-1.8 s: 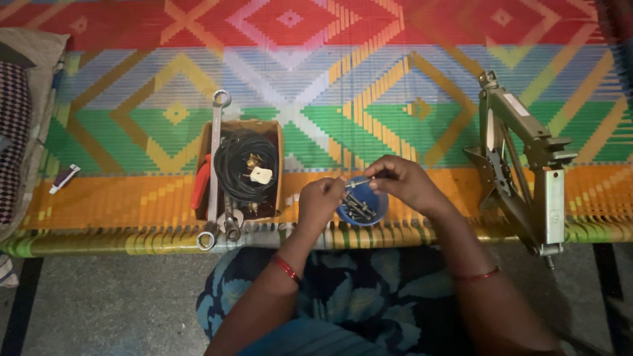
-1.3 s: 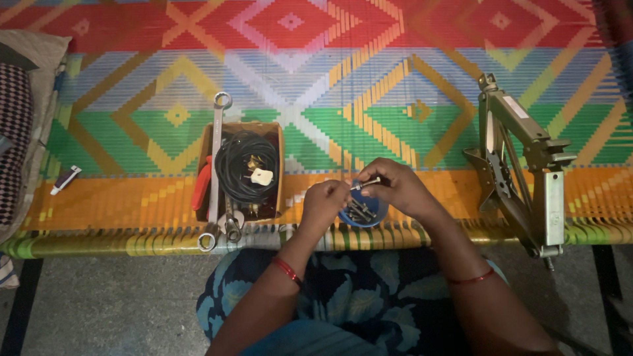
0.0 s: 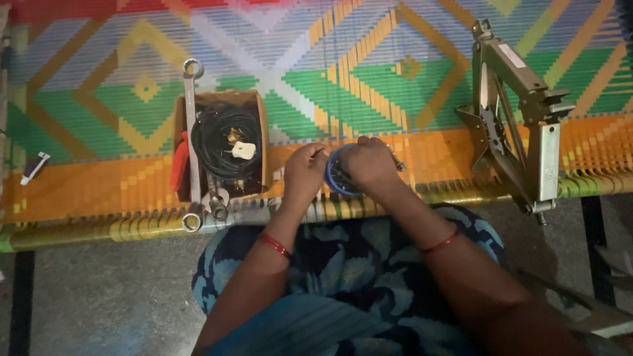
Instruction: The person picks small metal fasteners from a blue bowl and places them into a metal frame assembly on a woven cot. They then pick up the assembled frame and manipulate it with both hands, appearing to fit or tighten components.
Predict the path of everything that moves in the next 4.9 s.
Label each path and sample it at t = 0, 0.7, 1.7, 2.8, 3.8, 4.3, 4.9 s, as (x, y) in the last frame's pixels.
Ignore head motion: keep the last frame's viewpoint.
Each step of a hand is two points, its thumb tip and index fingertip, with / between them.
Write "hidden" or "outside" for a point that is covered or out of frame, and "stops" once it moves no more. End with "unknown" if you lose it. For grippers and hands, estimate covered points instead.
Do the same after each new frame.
left hand: (327, 150)/(326, 149) (322, 151)/(323, 150) (340, 157)/(334, 146) (335, 154)/(325, 137) stops
right hand: (349, 166)/(348, 163) (382, 147)/(390, 140) (354, 132)/(355, 128) (344, 135)/(348, 132) (346, 149)/(343, 140) (343, 142)/(342, 147) (357, 138)/(354, 129)

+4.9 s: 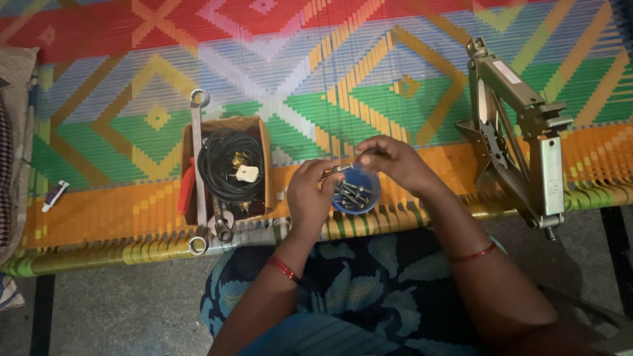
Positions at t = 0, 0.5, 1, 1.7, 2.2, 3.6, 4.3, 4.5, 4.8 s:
blue bowl of bolts: (356, 190) (356, 190) (356, 190) (356, 190) (352, 189) (309, 182) (301, 175) (295, 171) (294, 169)
small bolt with nut: (339, 169) (329, 161) (340, 167) hidden hidden hidden hidden hidden hidden
left hand: (339, 176)/(332, 165) (317, 163)/(330, 163) (333, 166)/(345, 172) (326, 171)/(324, 166) (337, 185)/(329, 176) (312, 181)/(277, 168) (325, 191)/(335, 162) (316, 188)/(326, 158) (323, 190)/(332, 167)
right hand: (364, 159)/(361, 149) (362, 158)/(358, 147) (341, 172)/(335, 164) (352, 184)/(353, 177) (379, 152)/(383, 148) (366, 183)/(364, 167) (456, 138)/(466, 118) (524, 129)/(586, 103) (518, 143)/(548, 134)

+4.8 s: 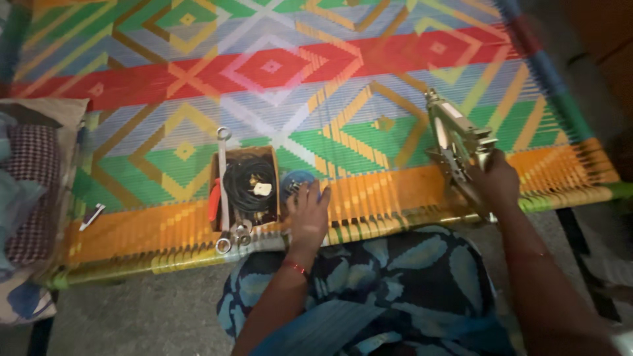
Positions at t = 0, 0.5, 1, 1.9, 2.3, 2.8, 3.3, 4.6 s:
metal scissor jack: (463, 153) (416, 161) (364, 180) (362, 169) (363, 168) (364, 171) (364, 171) (365, 180)
small flat metal spanner: hidden hidden hidden hidden hidden (377, 178) (401, 188) (394, 199)
left hand: (320, 208)/(327, 189) (322, 205)/(326, 190) (327, 201)/(329, 188) (346, 222)/(333, 190) (342, 222)/(335, 195) (343, 223)/(332, 196) (342, 224)/(333, 196) (328, 229)/(323, 200)
right hand: (467, 170)/(488, 163) (407, 166)/(432, 159) (354, 206)/(368, 186) (352, 198)/(359, 178) (358, 188)/(363, 178) (385, 172)/(382, 167) (401, 162)/(398, 164) (398, 163)/(381, 169)

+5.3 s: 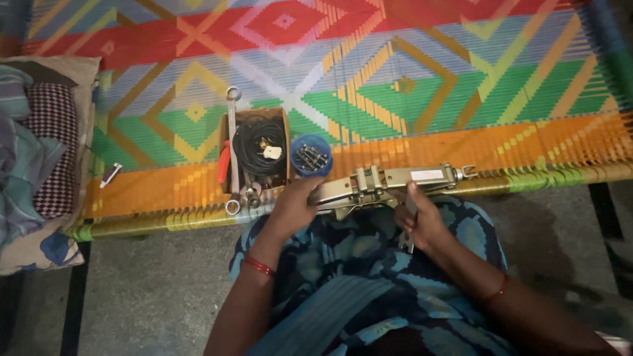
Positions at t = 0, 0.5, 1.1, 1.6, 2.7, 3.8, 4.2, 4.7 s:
small flat metal spanner: (408, 222) (409, 225) (407, 225) (441, 227) (488, 205) (488, 207) (472, 206) (479, 204)
left hand: (315, 204)/(322, 178) (342, 206)/(332, 182) (369, 215)/(350, 190) (374, 201)/(351, 179) (377, 204)/(350, 180) (379, 206)/(353, 180) (375, 207)/(350, 184) (375, 205)/(347, 180)
right hand: (415, 181)/(396, 192) (417, 184)/(403, 191) (412, 187)/(392, 194) (403, 188)/(402, 207) (452, 182)/(446, 177) (460, 166)/(455, 188) (451, 174)/(443, 177) (452, 167)/(443, 178)

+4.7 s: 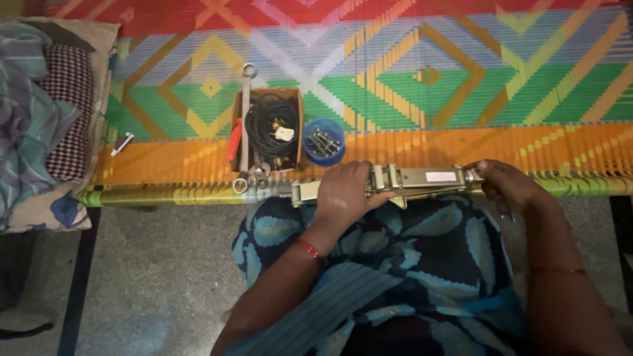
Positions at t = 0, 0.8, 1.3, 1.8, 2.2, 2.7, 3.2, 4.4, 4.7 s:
small flat metal spanner: (504, 205) (515, 207) (518, 207) (521, 208) (509, 208) (517, 208) (507, 210) (492, 150) (485, 153)
right hand: (480, 163)/(467, 175) (483, 172)/(479, 174) (483, 179)/(472, 172) (483, 171)/(473, 178) (479, 168)/(476, 174) (479, 171)/(469, 176) (476, 163)/(470, 174) (502, 147)/(517, 133) (492, 149)/(502, 135)

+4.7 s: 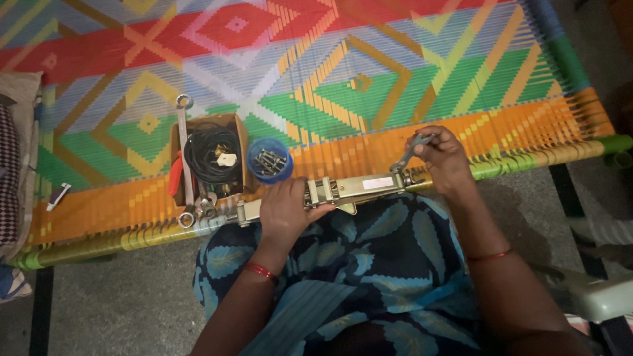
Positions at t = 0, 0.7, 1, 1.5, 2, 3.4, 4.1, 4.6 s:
metal scissor jack: (322, 194) (321, 193) (322, 193) (321, 193) (321, 190) (319, 184) stops
small flat metal spanner: (411, 151) (408, 157) (409, 157) (408, 157) (409, 155) (417, 159) (406, 165) (403, 165)
left hand: (333, 208)/(303, 182) (333, 208)/(303, 181) (333, 209)/(303, 184) (332, 207)/(303, 181) (333, 204)/(302, 183) (331, 192)/(300, 181) stops
right hand: (417, 147)/(422, 134) (407, 157)/(404, 150) (416, 156)/(412, 153) (410, 158)/(409, 156) (408, 156)/(409, 154) (421, 158)/(426, 148) (404, 167)/(404, 161) (399, 170)/(402, 166)

